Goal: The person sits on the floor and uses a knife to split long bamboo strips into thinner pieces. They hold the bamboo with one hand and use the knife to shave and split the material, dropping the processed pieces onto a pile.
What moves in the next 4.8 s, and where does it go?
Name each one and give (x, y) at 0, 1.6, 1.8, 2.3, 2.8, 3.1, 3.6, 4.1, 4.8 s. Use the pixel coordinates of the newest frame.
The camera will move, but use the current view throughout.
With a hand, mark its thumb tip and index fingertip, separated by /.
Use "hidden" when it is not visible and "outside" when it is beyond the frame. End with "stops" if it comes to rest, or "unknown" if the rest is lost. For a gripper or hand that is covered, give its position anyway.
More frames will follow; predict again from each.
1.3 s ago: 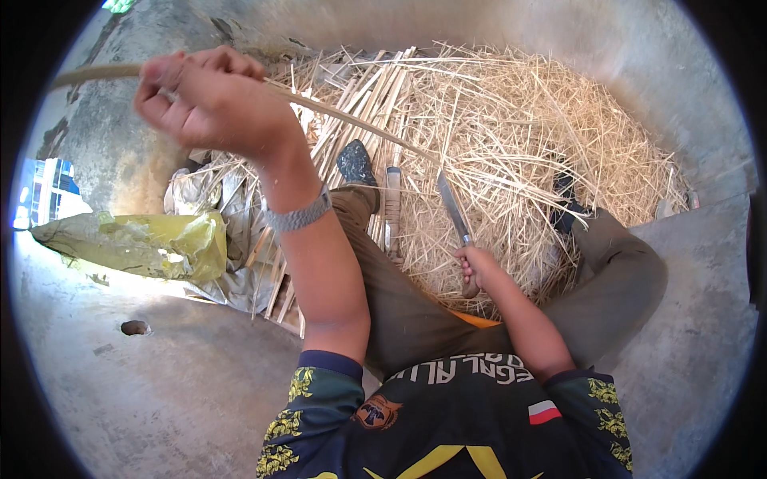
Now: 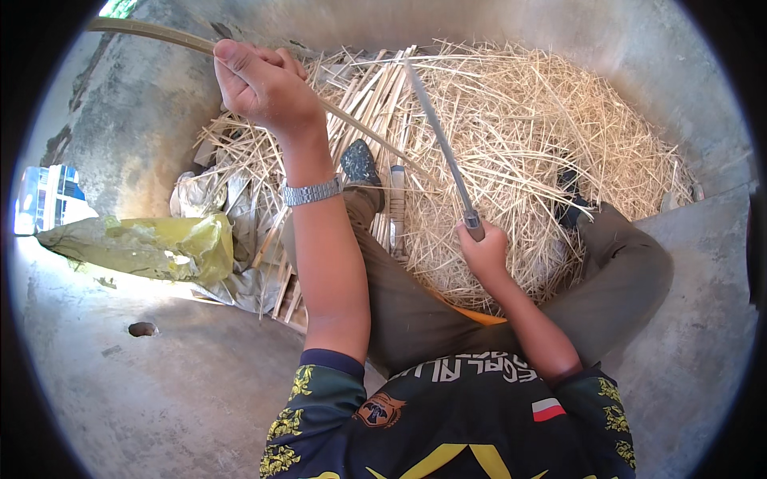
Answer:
long thin bamboo strip: (300, 91) (293, 101) (308, 97) (358, 117) (329, 102) (314, 105) (316, 100) (399, 141) (579, 213)
long knife with wooden handle: (454, 174) (446, 202) (456, 164) (450, 204) (468, 218) (442, 175) (444, 184) (468, 218) (472, 224)
left hand: (219, 46)/(265, 58) (216, 58)/(258, 71) (221, 50)/(264, 64) (243, 31)/(283, 49) (242, 35)/(282, 55) (238, 40)/(278, 58) (237, 39)/(277, 56) outside (649, 242)/(655, 226)
right hand: (462, 228)/(465, 243) (463, 240)/(468, 251) (458, 230)/(459, 237) (462, 244)/(467, 249) (472, 242)/(479, 245) (459, 234)/(463, 234) (464, 236)/(468, 238) (473, 251)/(474, 256) (479, 255)/(482, 259)

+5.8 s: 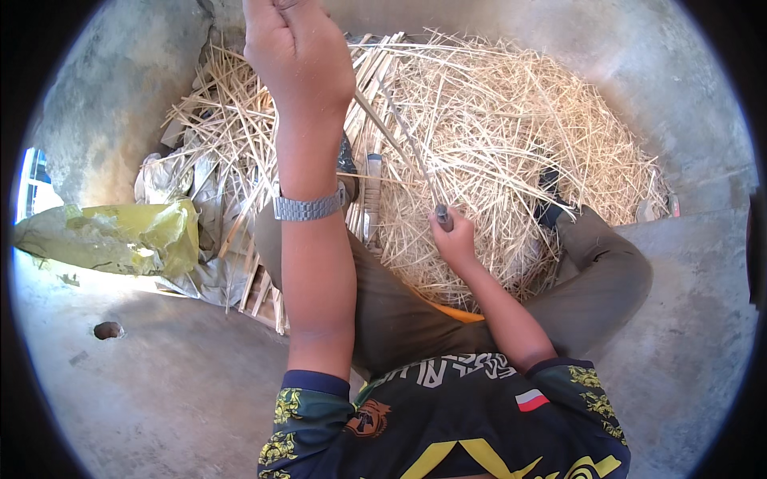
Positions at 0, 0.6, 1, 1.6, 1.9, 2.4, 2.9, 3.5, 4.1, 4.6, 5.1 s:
long thin bamboo strip: (357, 98) (302, 73) (230, 183) (241, 78) (286, 50) (267, 79) (291, 70) (333, 40) (310, 46) (318, 48) (311, 71)
long knife with wooden handle: (428, 180) (439, 215) (454, 215) (446, 167) (419, 176) (400, 192) (418, 168) (462, 149) (456, 168) (439, 162) (412, 203)
left hand: outside outside/(235, 15) unknown
right hand: (434, 221)/(436, 226) (440, 239)/(444, 244) (451, 231)/(454, 238) (448, 200)/(453, 208) (419, 220)/(426, 229) (410, 235)/(417, 245) (421, 222)/(428, 234) (441, 216)/(447, 232) (432, 221)/(436, 235) (431, 220)/(433, 229) (423, 233)/(425, 238)

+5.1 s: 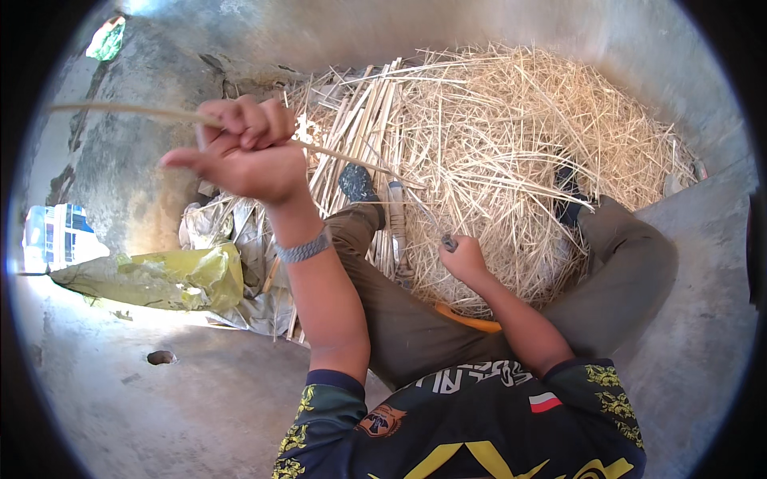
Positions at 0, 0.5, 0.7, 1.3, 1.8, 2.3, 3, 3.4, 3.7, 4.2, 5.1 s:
long thin bamboo strip: (285, 140) (246, 234) (255, 246) (289, 128) (320, 113) (309, 115) (288, 127) (287, 126) (291, 123) (280, 125) (286, 124)
long knife with wooden handle: (434, 223) (431, 219) (475, 241) (449, 215) (424, 202) (432, 189) (445, 207) (452, 214) (422, 225) (444, 231) (439, 242)
left hand: (159, 169)/(234, 136) (88, 354)/(132, 330) (104, 425)/(133, 391) (199, 110)/(256, 122) (263, 84)/(302, 107) (248, 83)/(289, 100) (233, 101)/(271, 109) (230, 103)/(269, 111) (230, 101)/(270, 110) (223, 110)/(264, 117) (226, 102)/(266, 116)
right hand: (447, 250)/(451, 255) (445, 245)/(449, 246) (470, 253)/(475, 255) (453, 251)/(454, 257) (434, 249)/(442, 257) (435, 242)/(442, 251) (450, 251)/(454, 261) (447, 253)/(451, 260) (433, 262)/(441, 270) (439, 263)/(444, 272) (441, 279)/(445, 281)

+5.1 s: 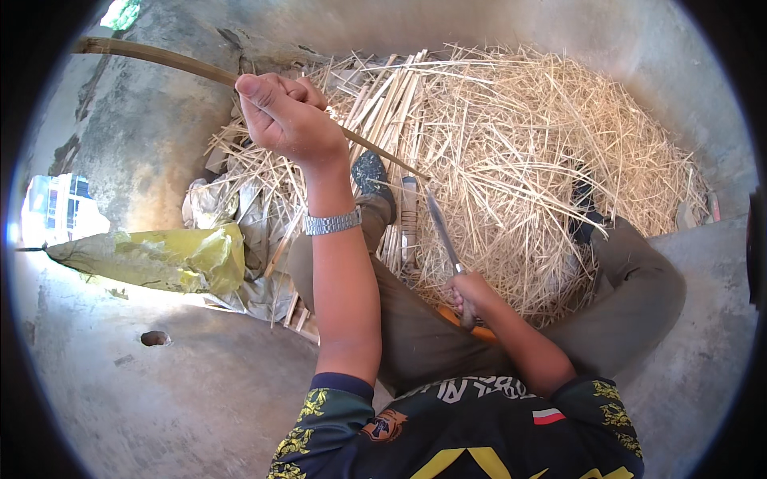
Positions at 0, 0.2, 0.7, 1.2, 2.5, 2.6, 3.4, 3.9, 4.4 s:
long thin bamboo strip: (306, 114) (303, 112) (307, 131) (314, 122) (288, 112) (258, 136) hidden outside (583, 49)
long knife with wooden handle: (448, 245) (464, 221) (446, 205) (473, 187) (451, 222) (451, 234) (445, 243) (448, 285) (448, 285)
left hand: (239, 84)/(283, 101) (239, 84)/(285, 102) (237, 88)/(282, 98) (246, 71)/(287, 84) (217, 95)/(269, 103) (183, 133)/(245, 134) unknown
right hand: (447, 283)/(451, 286) (451, 259)/(458, 266) (455, 252)/(460, 260) (463, 228)/(468, 237) (456, 253)/(458, 256) (465, 264)/(469, 266) (458, 257)/(469, 254) (451, 168)/(444, 170) (531, 91)/(515, 111)

